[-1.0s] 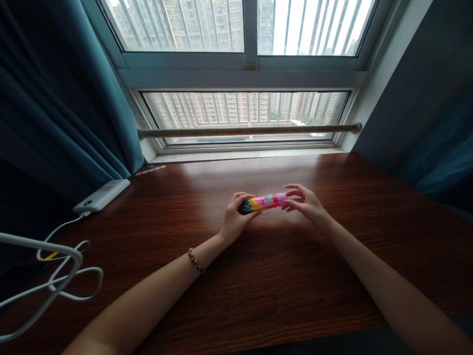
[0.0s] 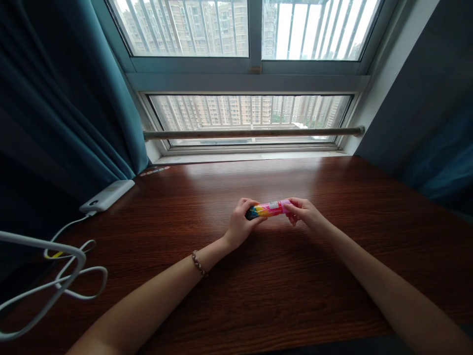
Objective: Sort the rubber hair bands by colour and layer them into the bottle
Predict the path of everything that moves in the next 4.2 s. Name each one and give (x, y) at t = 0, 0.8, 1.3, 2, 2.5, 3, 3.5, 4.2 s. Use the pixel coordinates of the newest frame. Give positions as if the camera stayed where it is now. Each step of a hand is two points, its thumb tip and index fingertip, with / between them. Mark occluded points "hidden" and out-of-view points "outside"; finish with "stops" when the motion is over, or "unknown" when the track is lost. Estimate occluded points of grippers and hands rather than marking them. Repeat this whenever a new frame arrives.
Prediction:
clear plastic bottle of hair bands: (266, 209) (275, 209) (278, 209) (318, 188) stops
pink bottle cap with loop: (285, 206) (290, 189) (288, 189) (322, 175) stops
left hand: (265, 217)/(261, 206) (271, 224)/(273, 207) (272, 229)/(273, 212) (274, 239)/(281, 239) (274, 239)/(280, 239) (275, 239)/(279, 238) (256, 235)/(261, 224) (271, 267)/(278, 237)
right hand: (285, 205)/(282, 210) (287, 203)/(285, 192) (277, 213)/(281, 202) (310, 191)/(322, 183) (311, 192)/(321, 184) (311, 192)/(320, 185) (298, 202)/(303, 200) (258, 266)/(243, 258)

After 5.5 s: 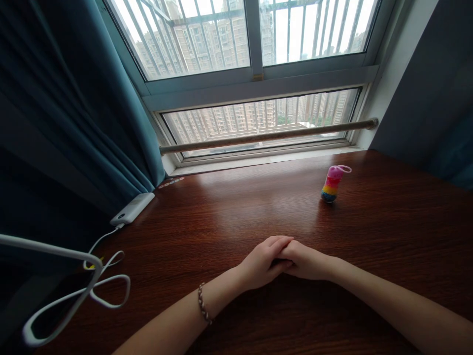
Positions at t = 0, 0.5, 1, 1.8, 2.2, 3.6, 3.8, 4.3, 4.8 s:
clear plastic bottle of hair bands: (331, 187) (331, 187) (332, 184) (281, 225) (285, 225) (274, 220) (270, 219) stops
pink bottle cap with loop: (335, 172) (335, 172) (335, 171) (292, 202) (308, 214) (299, 213) (295, 214) (293, 216) (293, 219)
left hand: (290, 266)/(297, 241) (282, 244)/(284, 228) (273, 233)/(276, 232) (284, 250)/(279, 225) (279, 246)/(273, 223) (263, 224)/(267, 226) (257, 220)/(262, 222) (256, 220)/(258, 220) (255, 220)/(258, 220)
right hand: (281, 269)/(267, 267) (288, 234)/(280, 232) (327, 193)/(350, 187) (281, 240)/(279, 223) (305, 204)/(304, 211) (300, 216)/(297, 206) (296, 221)/(296, 203) (291, 220)/(290, 214) (290, 220)/(285, 219)

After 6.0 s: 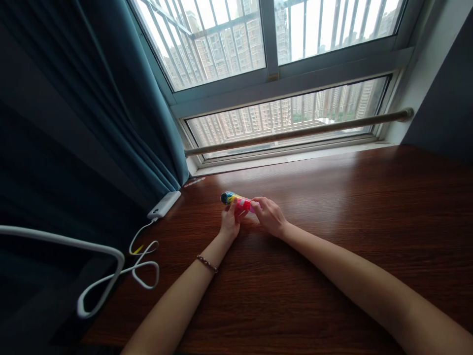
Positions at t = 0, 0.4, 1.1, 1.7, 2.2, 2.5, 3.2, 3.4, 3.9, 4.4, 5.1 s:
pink bottle cap with loop: (255, 206) (256, 208) (259, 203) (261, 202) (257, 210) (263, 199) (314, 181) (321, 184) (325, 195) (309, 199) (309, 199)
left hand: (236, 201)/(238, 200) (238, 202)/(238, 200) (227, 201)/(228, 202) (232, 201)/(230, 200) (233, 202)/(230, 201) (232, 202)/(230, 201) (242, 203)/(236, 197) stops
right hand: (254, 210)/(249, 206) (254, 207)/(255, 196) (257, 209)/(257, 199) (262, 206)/(259, 198) (262, 209)/(252, 206) (267, 202)/(260, 194) (313, 188)/(312, 183) (322, 192)/(318, 185) (329, 201)/(320, 193) (301, 195)/(297, 185) (251, 219)/(246, 200)

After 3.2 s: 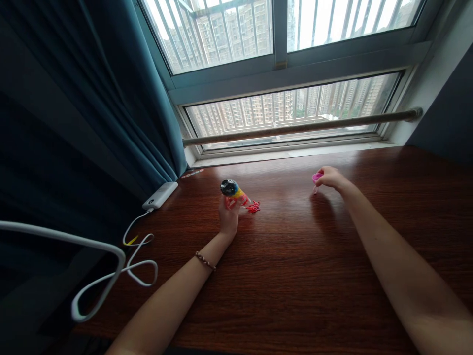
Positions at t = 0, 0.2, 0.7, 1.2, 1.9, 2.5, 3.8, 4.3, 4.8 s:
clear plastic bottle of hair bands: (236, 193) (237, 193) (235, 194) (235, 194) (236, 194) (226, 191) (222, 191) (220, 191) (217, 192)
pink bottle cap with loop: (318, 177) (325, 182) (328, 192) (312, 196) stops
bunch of coloured rubber hair bands: (253, 208) (253, 208) (253, 208) (253, 208) (253, 208) (253, 208) (247, 209) (240, 213) (239, 211)
left hand: (243, 197)/(237, 191) (243, 198)/(237, 191) (236, 196)/(234, 193) (237, 196)/(234, 193) (237, 195)/(237, 193) (225, 190)/(229, 189) (223, 192)/(220, 189) (223, 191)/(221, 190) (217, 192)/(216, 191)
right hand: (315, 185)/(314, 179) (325, 189)/(321, 182) (332, 198)/(322, 190) (304, 192)/(299, 182) (252, 214)/(247, 194) (244, 197)/(242, 202) (253, 203)/(253, 200) (244, 206)/(242, 206) (240, 206)/(241, 215)

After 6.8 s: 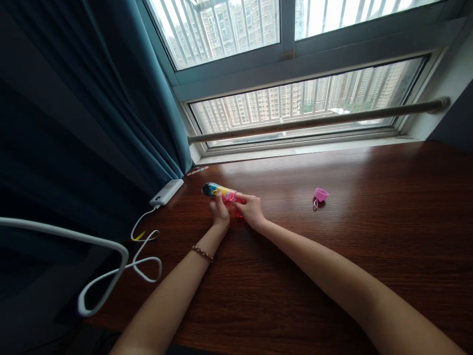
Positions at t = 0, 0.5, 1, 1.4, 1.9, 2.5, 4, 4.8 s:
clear plastic bottle of hair bands: (221, 193) (217, 193) (217, 192) (217, 192) (211, 193) (211, 189) (220, 194) (217, 191)
left hand: (219, 190)/(224, 190) (216, 190)/(222, 189) (215, 191)/(217, 188) (213, 192)/(215, 188) (206, 192)/(208, 191) (214, 190)/(210, 184) (218, 190)/(219, 189) (219, 190)/(216, 186)
right hand: (232, 201)/(231, 196) (231, 203)/(230, 197) (234, 203)/(231, 199) (233, 204)/(231, 203) (235, 208)/(233, 206) (234, 201)/(233, 192) (236, 205)/(237, 206) (240, 199)/(238, 197)

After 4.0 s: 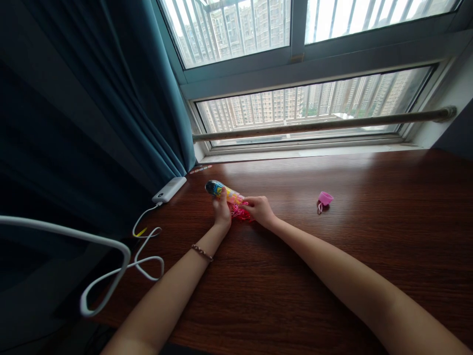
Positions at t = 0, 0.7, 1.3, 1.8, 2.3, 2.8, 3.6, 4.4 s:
clear plastic bottle of hair bands: (225, 193) (222, 190) (231, 192) (226, 191) (226, 191) (224, 191) (215, 187) (221, 185)
left hand: (223, 189)/(224, 189) (225, 189)/(221, 186) (230, 190)/(233, 190) (222, 188)/(228, 190) (223, 189)/(227, 190) (221, 189)/(225, 189) (220, 186)/(215, 183) (223, 188)/(218, 184)
right hand: (240, 205)/(241, 206) (244, 199)/(243, 197) (240, 212)/(235, 196) (237, 208)/(235, 202) (239, 203)/(241, 202) (239, 204)/(243, 207) (242, 209)/(241, 202) (244, 202)/(240, 201)

